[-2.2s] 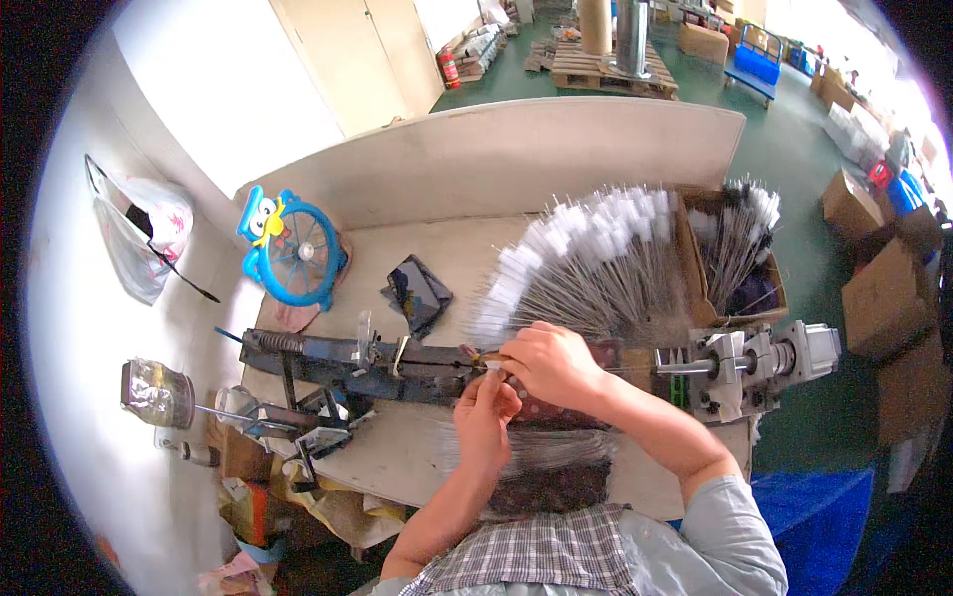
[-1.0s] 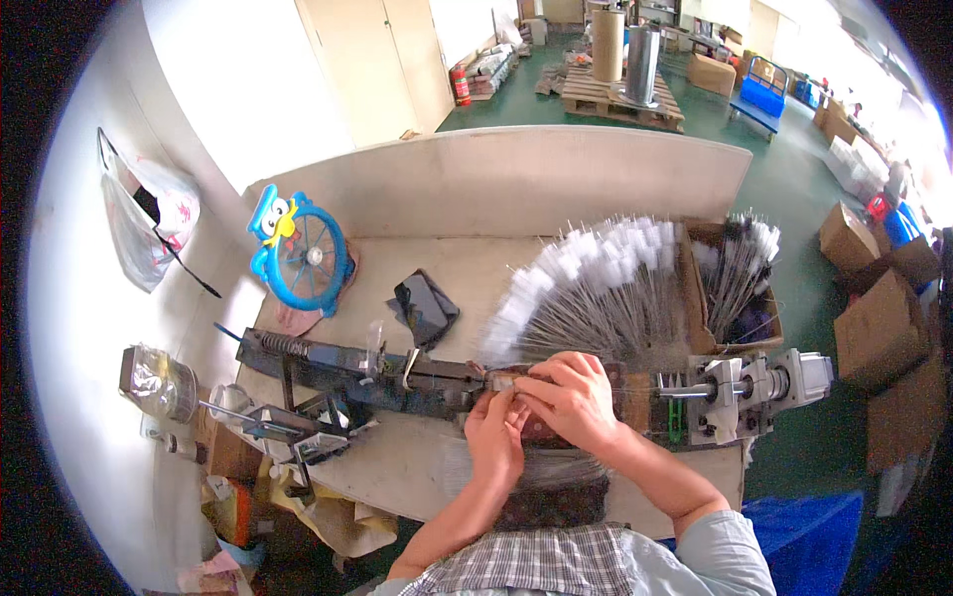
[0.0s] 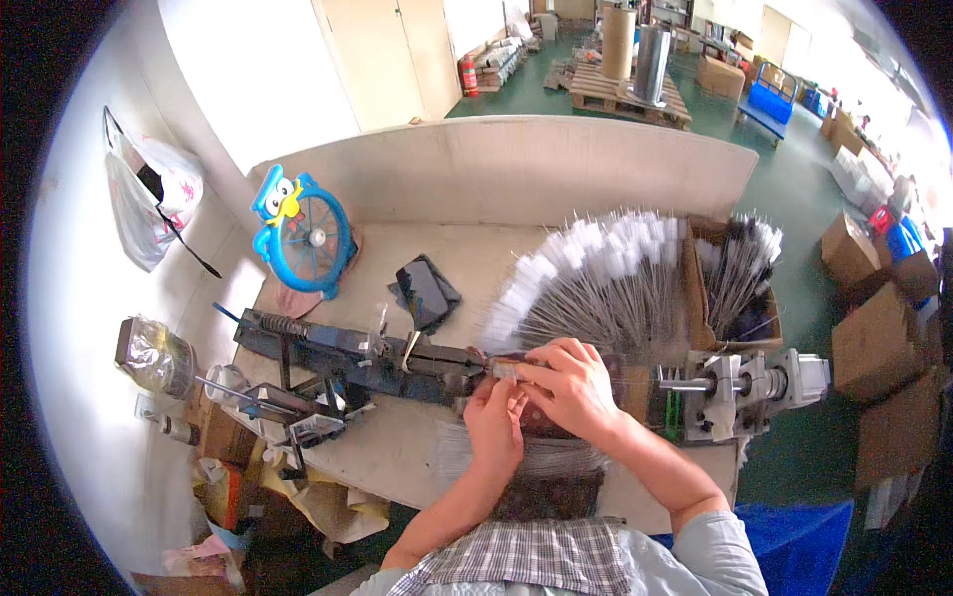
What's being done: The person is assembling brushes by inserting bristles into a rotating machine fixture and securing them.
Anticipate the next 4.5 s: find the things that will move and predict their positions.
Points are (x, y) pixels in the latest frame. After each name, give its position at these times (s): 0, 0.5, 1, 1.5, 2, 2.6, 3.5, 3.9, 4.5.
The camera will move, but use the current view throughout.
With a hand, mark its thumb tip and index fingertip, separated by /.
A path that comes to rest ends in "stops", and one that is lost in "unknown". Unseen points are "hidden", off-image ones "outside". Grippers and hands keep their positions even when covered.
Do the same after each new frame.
wire brush stem: (633, 380) (633, 380) (633, 380) (548, 374) (598, 384) (598, 384) (598, 384) (629, 356) hidden
wire brush stem: hidden hidden hidden hidden hidden (551, 436) (620, 324) (647, 354) (605, 377)
tuft of white bristles: (505, 370) (506, 371) (509, 369) (517, 369) (525, 371) (525, 371) hidden hidden hidden
left hand: (508, 380)/(507, 380) (493, 381)/(499, 380) (495, 377)/(505, 373) (466, 379)/(504, 371) (307, 449)/(319, 448) (376, 441)/(389, 439) (571, 425)/(575, 435) (609, 360)/(609, 356) (461, 429)/(462, 421)
right hand: (530, 389)/(525, 369) (520, 389)/(518, 364) (532, 389)/(531, 368) (553, 395)/(553, 380) (587, 449)/(590, 445) (608, 441)/(601, 435) (691, 370)/(678, 356) (651, 363)/(643, 357) (492, 378)/(501, 375)

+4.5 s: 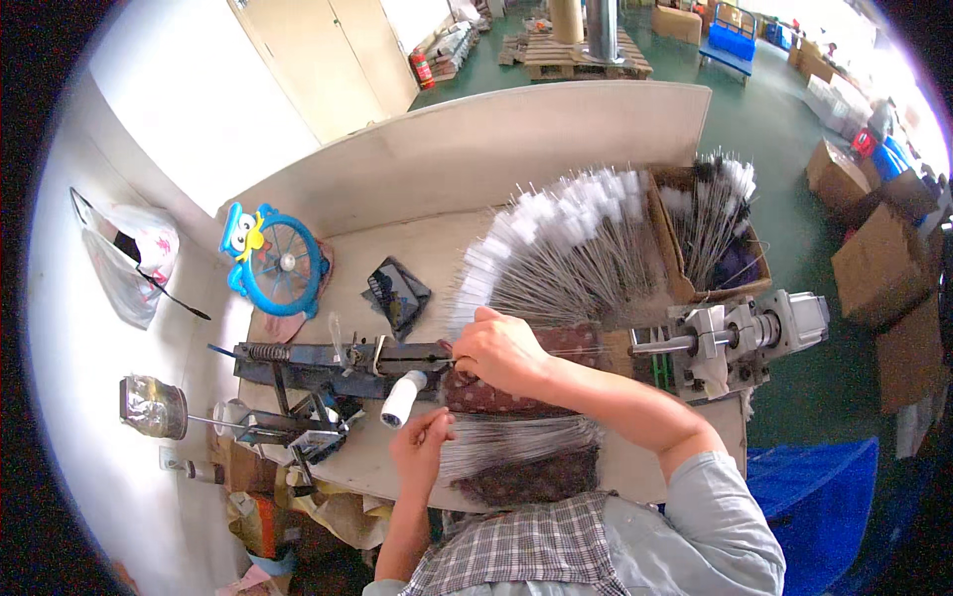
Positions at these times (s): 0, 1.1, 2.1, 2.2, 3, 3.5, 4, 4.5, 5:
small brass bristle holder: hidden hidden (509, 355) (517, 358) (475, 348) (495, 356) (481, 358) (467, 360) (482, 361)
white-wrapped clamp lever: (402, 398) (453, 393) stops
wire brush stem: (558, 353) (548, 354) (589, 353) stops
tuft of white bristles: hidden hidden (475, 396) (503, 358) (476, 356) (484, 355) (471, 354) (468, 356) (482, 356)
left hand: (445, 421)/(445, 413) (477, 401)/(469, 398) (448, 404)/(457, 407) (494, 373)/(504, 372) (467, 364)/(479, 369) (456, 360)/(493, 362) (465, 365)/(472, 370) (470, 367)/(467, 364) (474, 364)/(474, 361)
right hand: (461, 367)/(470, 362) (503, 376)/(496, 366) (529, 361)/(517, 346) (533, 363)/(526, 345) (484, 356)/(484, 347) (490, 354)/(489, 344) (487, 372)/(473, 354) (491, 375)/(478, 353) (497, 371)/(487, 351)

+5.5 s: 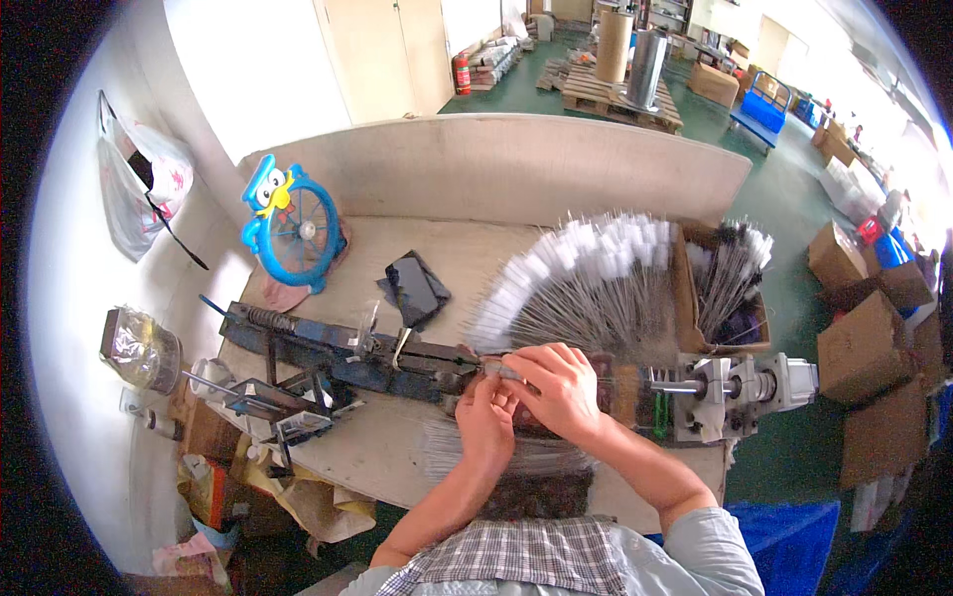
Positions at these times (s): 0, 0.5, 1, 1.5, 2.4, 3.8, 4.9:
wire brush stem: (622, 381) (622, 381) (535, 374) (540, 374) (576, 379) (558, 383) hidden
tuft of white bristles: (499, 368) (497, 369) (502, 368) (493, 367) (518, 373) (524, 387) hidden
left hand: (492, 374)/(494, 377) (490, 377)/(493, 372) (459, 371)/(493, 366) (472, 380)/(492, 371) (290, 454)/(304, 452) (625, 381)/(628, 371) (542, 449)/(544, 440)
right hand: (512, 385)/(512, 363) (519, 387)/(516, 369) (536, 381)/(538, 365) (554, 394)/(550, 380) (580, 447)/(586, 446) (603, 447)/(588, 432) (644, 374)/(643, 366)

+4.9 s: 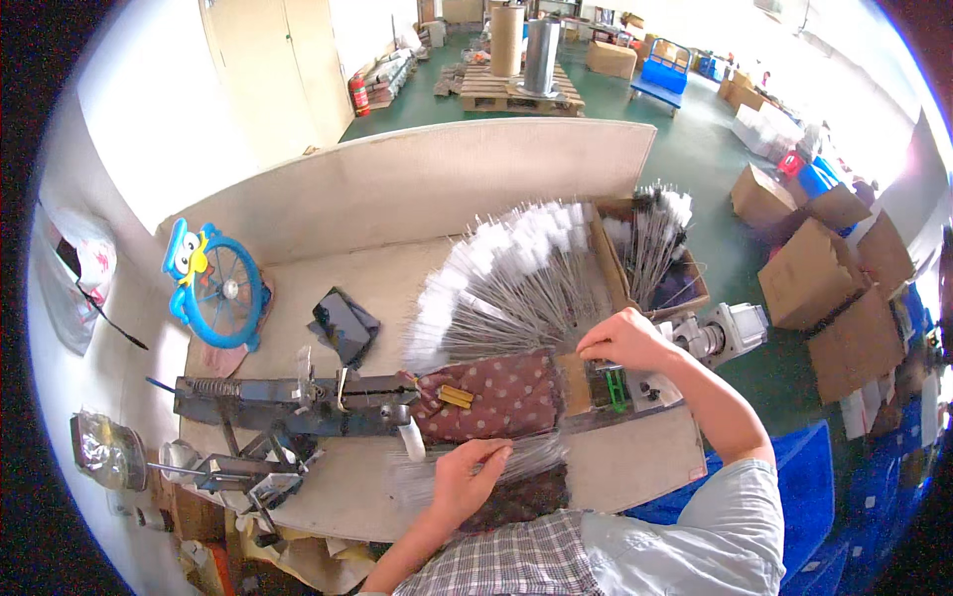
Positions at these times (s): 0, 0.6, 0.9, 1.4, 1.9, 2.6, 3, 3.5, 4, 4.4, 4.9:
small brass bristle holder: (456, 396) (456, 396) hidden hidden hidden (470, 427) (477, 379) (509, 390) (444, 371) (453, 392) (446, 391)
white-wrapped clamp lever: (411, 437) (415, 432) (344, 431) (440, 430) (426, 426) (427, 428) (427, 428) (427, 428) hidden hidden hidden
wire brush stem: (536, 362) (498, 382) (522, 376) (518, 375) (521, 379) (561, 371) stops
tuft of white bristles: hidden hidden hidden hidden hidden (318, 457) (439, 419) (486, 377) (439, 384) (435, 390) (432, 390)
left hand: (506, 454)/(505, 444) (416, 430)/(435, 436) (343, 429)/(367, 444) (438, 420)/(442, 427) (440, 435)/(428, 433) (306, 468)/(315, 470) (436, 430)/(445, 433) (484, 388)/(491, 385) (439, 395)/(450, 396) (422, 393)/(455, 395) (422, 399)/(435, 394)
right hand: (586, 357)/(583, 349) (456, 400)/(453, 391) (429, 391)/(426, 390) (441, 390)/(432, 381) (459, 416)/(444, 400) (483, 426)/(467, 416) (491, 381)/(491, 367) (525, 389)/(520, 379) (457, 372)/(460, 361) (454, 387)/(452, 377) (451, 398)/(444, 375)

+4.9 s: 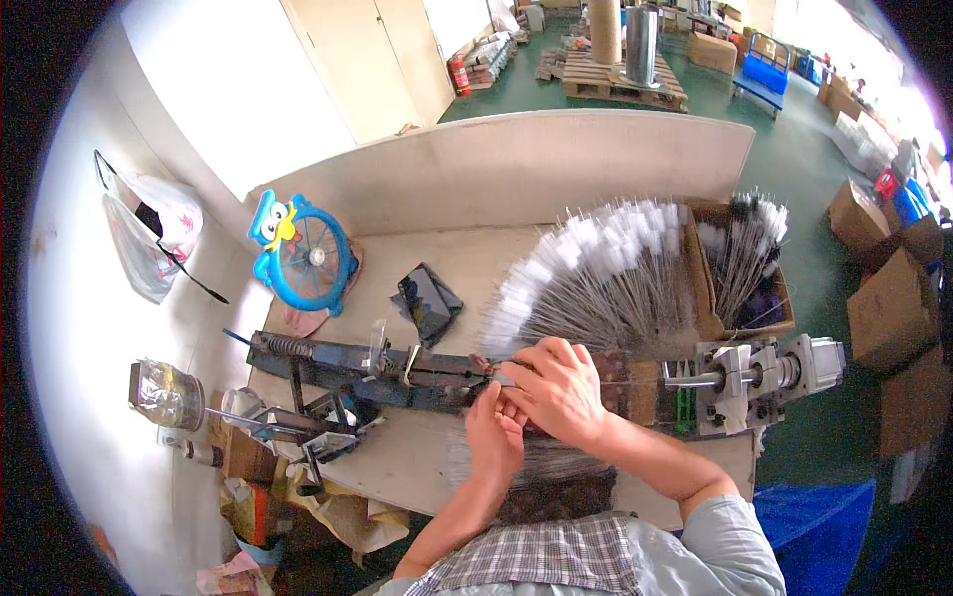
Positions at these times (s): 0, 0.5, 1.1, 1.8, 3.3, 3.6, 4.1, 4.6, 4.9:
wire brush stem: (622, 383) (622, 383) (622, 383) (622, 383) (539, 390) (544, 381) (585, 381) stops
tuft of white bristles: (499, 378) (488, 382) (494, 383) (494, 382) (504, 387) (517, 379) (526, 381) stops
left hand: (488, 386)/(502, 383) (508, 385)/(511, 381) (507, 387)/(506, 390) (492, 385)/(504, 383) (485, 388)/(503, 379) (478, 393)/(504, 381) (329, 464)/(340, 457) (333, 471)/(344, 466) (468, 429)/(473, 417)
right hand: (515, 390)/(512, 366) (533, 394)/(524, 374) (527, 397)/(523, 374) (525, 396)/(519, 378) (557, 401)/(558, 397) (553, 401)/(550, 385) (602, 446)/(607, 443) (608, 445)/(613, 439) (616, 439)/(617, 432)

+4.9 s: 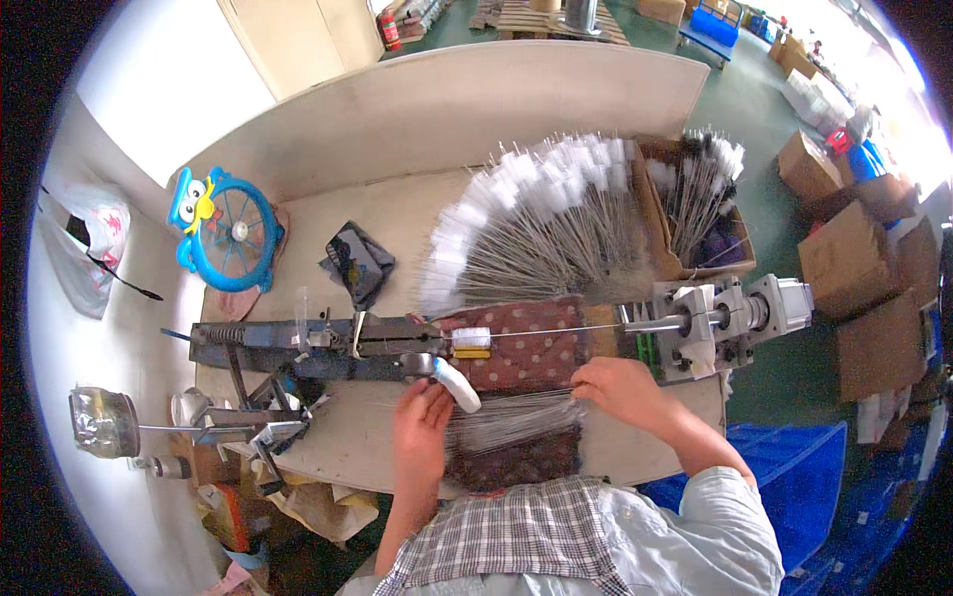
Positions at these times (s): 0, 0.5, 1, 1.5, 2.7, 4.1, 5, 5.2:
small brass bristle holder: (472, 352) (472, 352) (472, 352) (472, 352) (472, 352) (471, 348) (527, 332) (532, 324)
white-wrapped clamp lever: (456, 384) (387, 386) (380, 391) (380, 391) (447, 384) (434, 383) stops
wire brush stem: (539, 332) (539, 332) (535, 335) (495, 257) hidden hidden hidden hidden
wire brush stem: (518, 398) (520, 393) (541, 279) (544, 342) (519, 337) stops
tuft of white bristles: hidden hidden hidden hidden hidden (333, 399) (492, 334) (512, 341)
left hand: (419, 396)/(423, 382) (367, 387)/(417, 396) (598, 358)/(591, 337) (514, 282)/(517, 269) (457, 376)/(454, 370) (319, 411)/(331, 412) (489, 345)/(498, 345) (510, 343)/(517, 345)
right hand: (580, 393)/(579, 385) (587, 402)/(579, 387) (640, 298)/(624, 285) (592, 334)/(589, 328) (507, 391)/(498, 385) (486, 351)/(480, 331) (542, 333)/(532, 316) (542, 329)/(532, 318)

